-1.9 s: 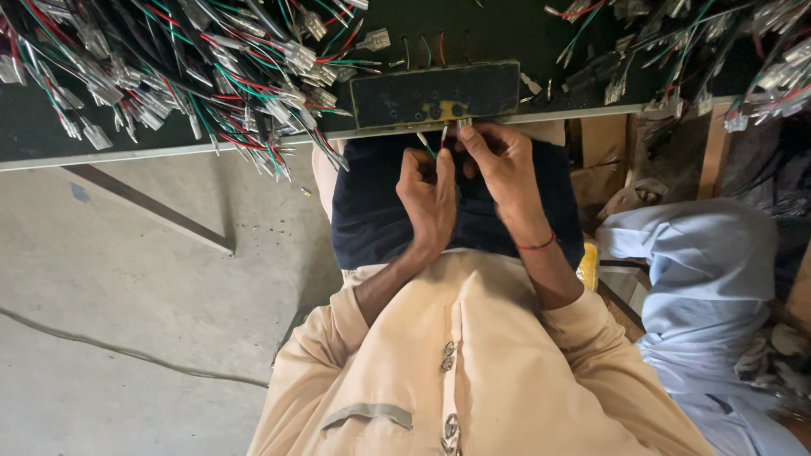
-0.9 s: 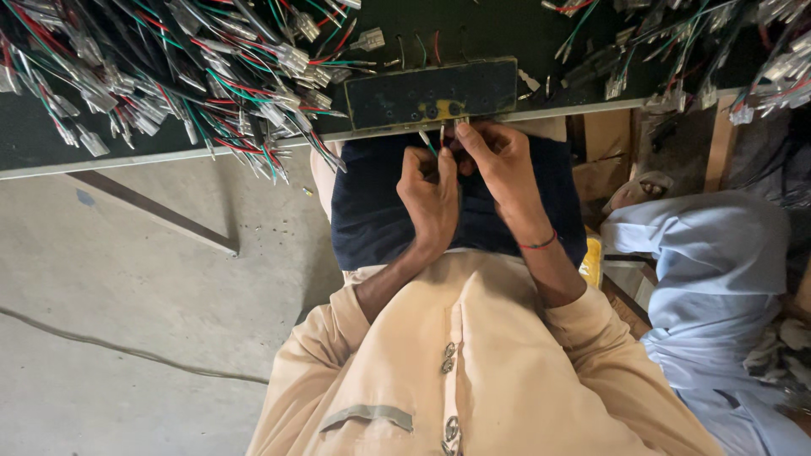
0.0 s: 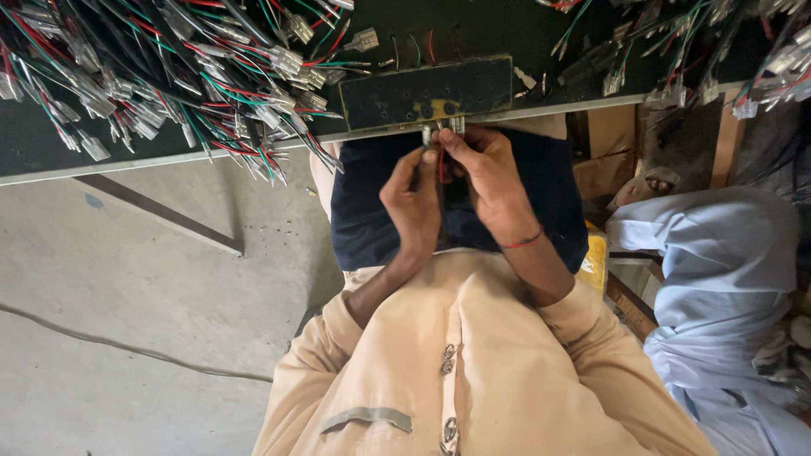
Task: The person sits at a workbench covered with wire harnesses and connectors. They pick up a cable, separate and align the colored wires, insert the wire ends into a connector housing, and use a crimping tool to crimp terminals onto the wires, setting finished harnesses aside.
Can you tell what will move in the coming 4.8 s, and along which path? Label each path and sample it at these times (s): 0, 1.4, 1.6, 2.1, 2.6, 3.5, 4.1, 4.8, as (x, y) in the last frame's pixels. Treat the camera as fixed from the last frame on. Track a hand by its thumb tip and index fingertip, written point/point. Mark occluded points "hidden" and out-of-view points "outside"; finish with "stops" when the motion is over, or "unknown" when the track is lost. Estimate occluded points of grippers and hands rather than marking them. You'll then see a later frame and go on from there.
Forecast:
black wire harness with colored leads: (445, 187) (445, 198) stops
left hand: (432, 148)/(433, 142) (432, 150)/(427, 159) (430, 149)/(426, 159) (428, 146)/(424, 148) (413, 133)/(415, 143) (429, 141)/(430, 139) (429, 131)/(432, 135) (421, 136)/(422, 141)

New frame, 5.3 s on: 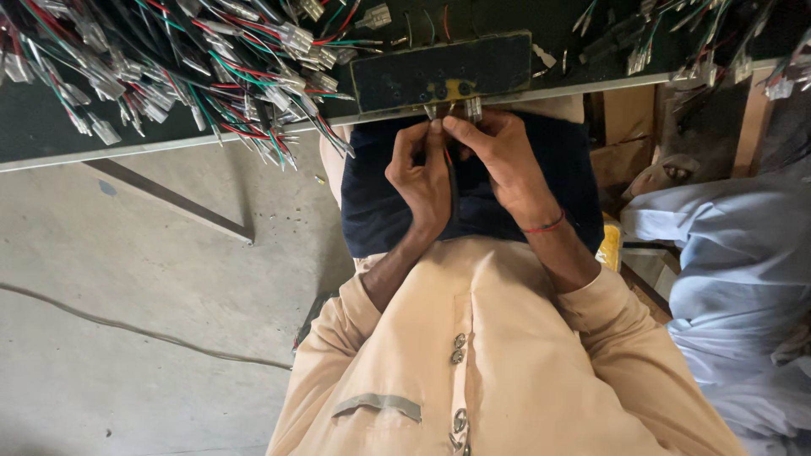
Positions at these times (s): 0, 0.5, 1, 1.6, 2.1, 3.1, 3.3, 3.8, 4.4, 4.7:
black wire harness with colored leads: (454, 187) (441, 187) (443, 187) (443, 187) (439, 180) (442, 189) (439, 179) (438, 180) (500, 172) (499, 180)
left hand: (436, 114)/(434, 115) (420, 117)/(421, 123) (420, 117)/(421, 120) (419, 125)/(419, 127) (413, 107)/(415, 114) (571, 175)/(558, 158) (570, 183)/(544, 169) (566, 187)/(540, 174) (522, 183)/(530, 149) (524, 185)/(515, 168)
right hand: (435, 109)/(430, 109) (420, 105)/(418, 100) (423, 105)/(424, 100) (429, 112)/(428, 105) (431, 140)/(410, 130) (585, 167)/(583, 155) (599, 173)/(593, 156) (613, 182)/(604, 171) (554, 156)/(563, 136) (576, 140)/(586, 125)

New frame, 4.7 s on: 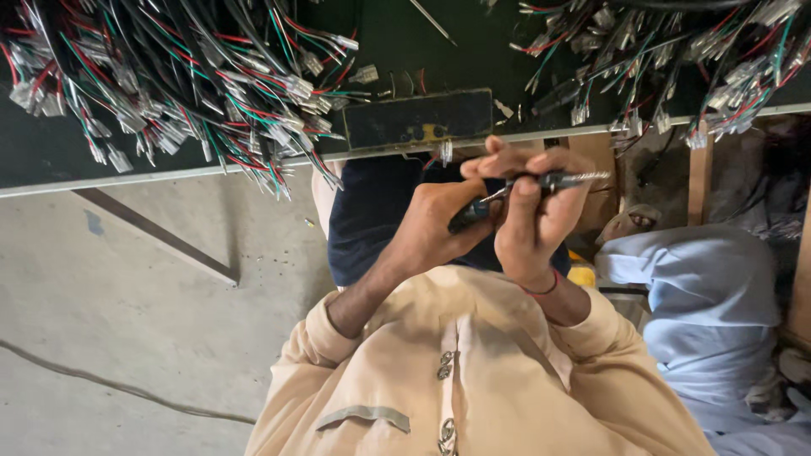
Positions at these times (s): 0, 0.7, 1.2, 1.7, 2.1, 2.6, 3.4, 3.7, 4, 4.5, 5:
black wire harness with colored leads: (469, 213) (455, 249) outside hidden hidden hidden hidden hidden hidden hidden hidden
black wire harness with colored leads: hidden hidden hidden (594, 12) (494, 227) (459, 210) (438, 211) (437, 215) (433, 206) (437, 214) (425, 233)
left hand: (493, 220)/(484, 205) (447, 289)/(448, 208) outside (466, 66)/outside (489, 242)/(488, 201) (440, 209)/(453, 184) (410, 207)/(434, 206) (435, 212)/(442, 203) (433, 201)/(428, 166) (438, 204)/(432, 195) (432, 213)/(426, 190)
right hand: (527, 176)/(535, 165) (449, 249)/(459, 168) outside (592, 46)/outside (567, 227)/(543, 208) (476, 201)/(464, 193) (472, 179)/(464, 164) (450, 176)/(447, 160) (447, 178)/(449, 168) (443, 187)/(446, 189) (453, 196)/(438, 192)

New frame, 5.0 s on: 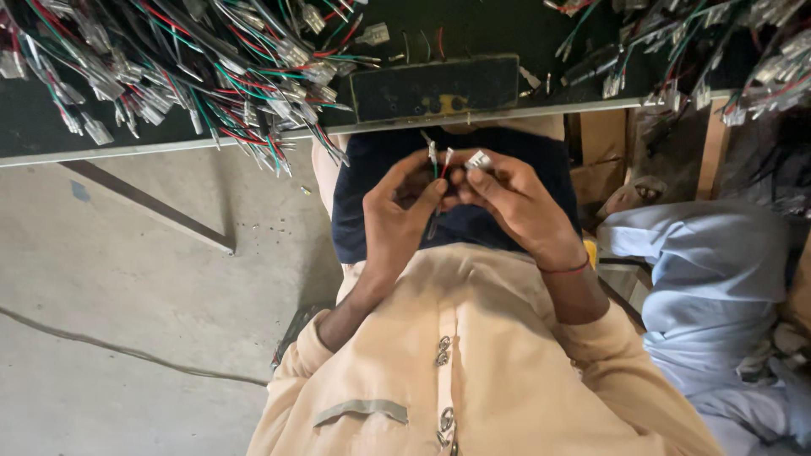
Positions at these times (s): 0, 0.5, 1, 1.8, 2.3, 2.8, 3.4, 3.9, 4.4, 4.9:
black wire harness with colored leads: (436, 209) (435, 203) (454, 200) (450, 190) (450, 198) (444, 196) (440, 183) (446, 187) (444, 186) (431, 193)
left hand: (444, 187)/(438, 162) (425, 151)/(435, 150) (437, 152)/(438, 164) (440, 135)/(435, 146) (434, 144)/(439, 154) (439, 134)/(437, 151) (426, 126)/(422, 142) (418, 142)/(421, 157) (421, 139)/(419, 159) (420, 117)/(427, 139)
right hand: (469, 170)/(451, 165) (468, 131)/(456, 140) (470, 118)/(461, 131) (445, 142)/(441, 148) (442, 122)/(438, 129) (437, 122)/(435, 127) (432, 136)/(429, 128) (426, 121)/(424, 108) (427, 127)/(428, 114) (436, 171)/(415, 162)

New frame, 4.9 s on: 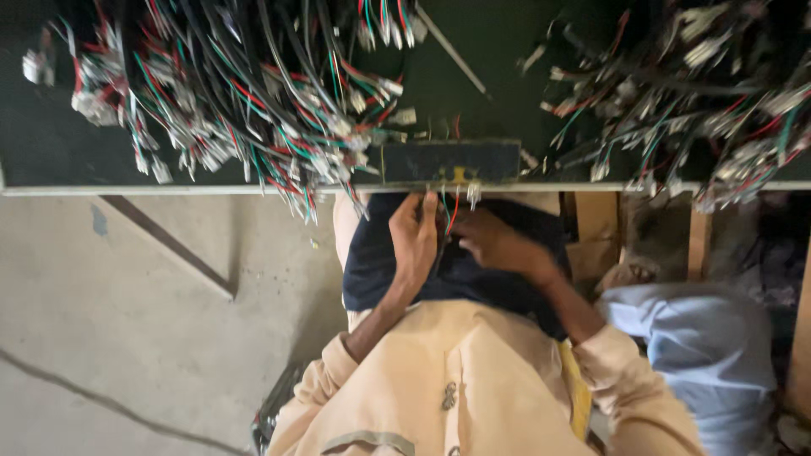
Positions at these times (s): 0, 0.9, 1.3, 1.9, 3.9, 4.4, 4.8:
left hand: (435, 187)/(439, 206) (536, 277)/(518, 269) (520, 274)/(511, 265) (537, 262)/(510, 261) (331, 66)/(294, 7) (483, 238)/(486, 204) (465, 220)/(479, 170)
right hand: (445, 234)/(427, 225) (556, 273)/(555, 261) (548, 268)/(551, 262) (685, 260)/(682, 239) unknown

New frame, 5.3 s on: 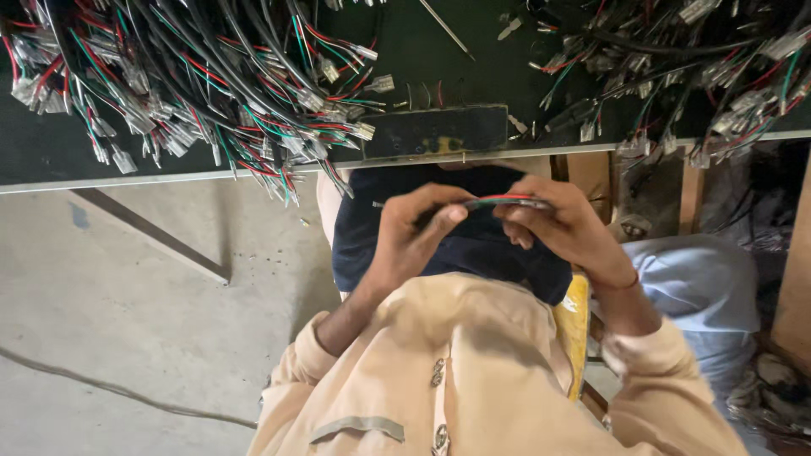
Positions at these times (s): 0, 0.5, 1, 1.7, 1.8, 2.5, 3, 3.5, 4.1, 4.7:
black wire harness with colored leads: (466, 205) (480, 214) (483, 224) (488, 220) (484, 225) (484, 226) (471, 237) (456, 227) (450, 238) (451, 240)
left hand: (461, 211)/(468, 203) (476, 210)/(495, 219) (482, 217)/(476, 217) (479, 208)/(475, 201) (481, 214)/(475, 207) (478, 211)/(488, 204) (470, 205)/(481, 216) (453, 203)/(464, 202) (437, 193)/(440, 193) (443, 190)/(445, 194)
right hand: (528, 208)/(520, 205) (526, 193)/(529, 154) (506, 194)/(515, 164) (526, 251)/(527, 242) (532, 234)/(529, 221) (503, 197)/(502, 188) (501, 194)/(503, 193) (492, 206)/(485, 180) (464, 166)/(456, 173) (461, 161)/(455, 165)

